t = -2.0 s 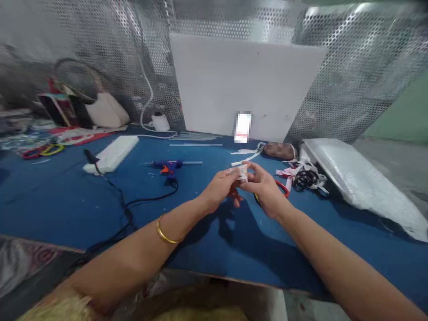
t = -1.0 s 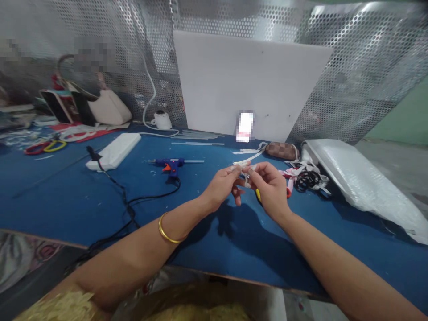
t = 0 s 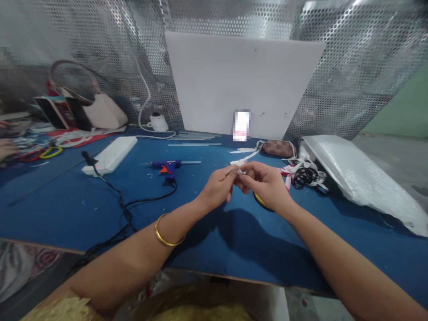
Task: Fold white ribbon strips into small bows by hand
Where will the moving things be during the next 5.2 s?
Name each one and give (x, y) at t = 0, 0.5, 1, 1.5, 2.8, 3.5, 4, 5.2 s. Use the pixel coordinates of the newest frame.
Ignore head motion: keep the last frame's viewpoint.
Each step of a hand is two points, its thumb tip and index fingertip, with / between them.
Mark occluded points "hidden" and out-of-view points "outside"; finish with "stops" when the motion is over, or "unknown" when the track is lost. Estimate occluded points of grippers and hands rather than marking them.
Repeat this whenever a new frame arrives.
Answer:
left hand: (241, 168)/(249, 173) (245, 171)/(246, 154) (241, 169)/(243, 155) (245, 174)/(245, 163) (246, 181)/(246, 171) (244, 175)/(238, 174) (242, 172)/(242, 176) (243, 178)/(242, 180)
right hand: (241, 176)/(238, 173) (252, 164)/(253, 168) (248, 169)/(250, 171) (252, 165)/(251, 168) (248, 171)/(248, 173) (247, 170)/(248, 175) (247, 170)/(246, 173) (246, 171)/(252, 174)

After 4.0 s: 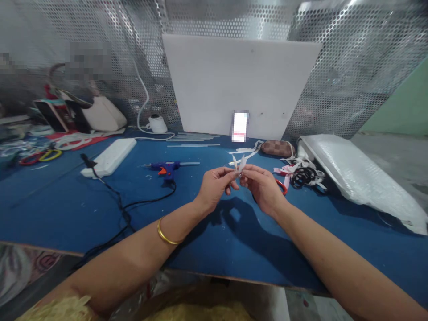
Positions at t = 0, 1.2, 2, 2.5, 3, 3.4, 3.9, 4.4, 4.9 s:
white ribbon bow: (239, 167) (241, 171) (238, 173) (236, 171) (234, 173) (238, 173) stops
left hand: (240, 172)/(240, 176) (241, 179)/(240, 180) (239, 179)/(239, 179) (236, 179)/(238, 179) (237, 180)/(239, 180) (236, 181)/(239, 179) (236, 178)/(238, 178) stops
right hand: (244, 171)/(244, 173) (244, 172)/(249, 174) (245, 178)/(237, 177) (244, 177)/(236, 174) (243, 181)/(233, 173) (246, 179)/(238, 168) (245, 176)/(236, 176) (246, 176)/(239, 177) (243, 177)/(241, 182)

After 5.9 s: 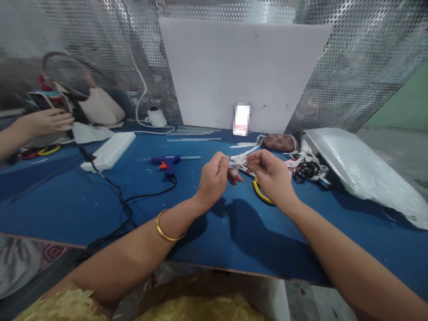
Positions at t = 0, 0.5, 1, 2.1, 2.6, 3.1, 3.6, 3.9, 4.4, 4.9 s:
left hand: (231, 157)/(231, 169) (222, 154)/(225, 163) (237, 166)/(237, 173) (237, 162)/(236, 171) (234, 161)/(233, 172) (231, 156)/(235, 166) (242, 170)/(246, 171) (237, 166)/(245, 174) (241, 163)/(239, 169) (238, 163)/(234, 172)
right hand: (250, 166)/(247, 163) (253, 166)/(250, 164) (245, 164)/(242, 168) (241, 169)/(241, 172) (241, 168)/(244, 175) (242, 169)/(244, 171) (244, 169)/(243, 169) (249, 171)/(244, 174) (244, 170)/(239, 174) (241, 174)/(237, 176)

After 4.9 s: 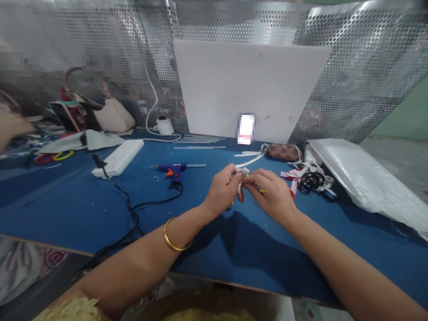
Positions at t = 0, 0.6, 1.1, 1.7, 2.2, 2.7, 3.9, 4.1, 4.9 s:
white ribbon bow: (242, 178) (242, 176) (243, 175) (241, 174) (244, 176) (243, 178) (248, 171) (250, 171) (246, 178)
left hand: (244, 173)/(240, 182) (244, 173)/(241, 182) (245, 174)/(242, 184) (242, 172)/(240, 180) (242, 174)/(239, 182) (244, 175)/(242, 183) (243, 170)/(240, 172) (242, 169)/(239, 173) (239, 170)/(236, 174)

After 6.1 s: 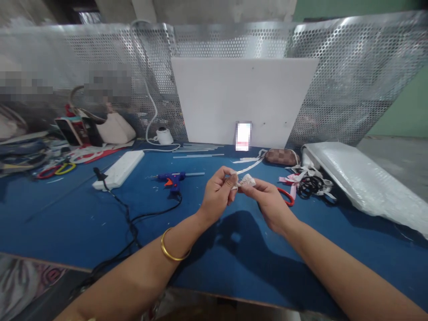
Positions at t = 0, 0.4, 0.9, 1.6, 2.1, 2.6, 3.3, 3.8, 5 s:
white ribbon bow: (246, 181) (249, 185) (247, 184) (248, 188) (252, 182) (253, 184) (251, 185) (249, 183) (237, 181)
left hand: (238, 175)/(236, 181) (236, 184)/(242, 167) (238, 186)/(241, 171) (239, 188)/(244, 177) (246, 181)/(247, 186) (247, 186)/(246, 185) (249, 186)/(245, 193) (244, 181)/(238, 192) (241, 178)/(239, 188)
right hand: (242, 186)/(240, 190) (247, 186)/(243, 191) (243, 189)/(239, 191) (245, 193)/(243, 195) (249, 187)/(248, 181) (242, 193)/(244, 191) (244, 197)/(245, 196) (247, 192)/(251, 197) (242, 199)/(243, 206)

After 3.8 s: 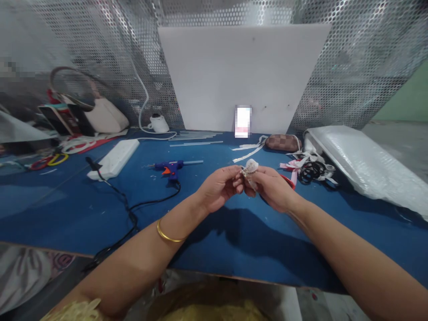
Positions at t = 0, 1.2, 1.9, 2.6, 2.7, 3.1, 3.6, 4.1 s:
white ribbon bow: (249, 169) (237, 168) (247, 173) (247, 179) (247, 175) (248, 175) (251, 180) (249, 179)
left hand: (244, 167)/(238, 179) (241, 164)/(239, 174) (246, 172)/(245, 177) (253, 182)/(248, 178) (252, 183)/(248, 173) (250, 179)/(250, 176) (250, 184)/(251, 183) (248, 172)/(247, 177)
right hand: (247, 178)/(252, 184) (242, 186)/(243, 193) (235, 185)/(239, 194) (249, 170)/(250, 171) (252, 167)/(253, 169) (249, 167)/(247, 169) (246, 173)/(247, 177) (249, 168)/(250, 173)

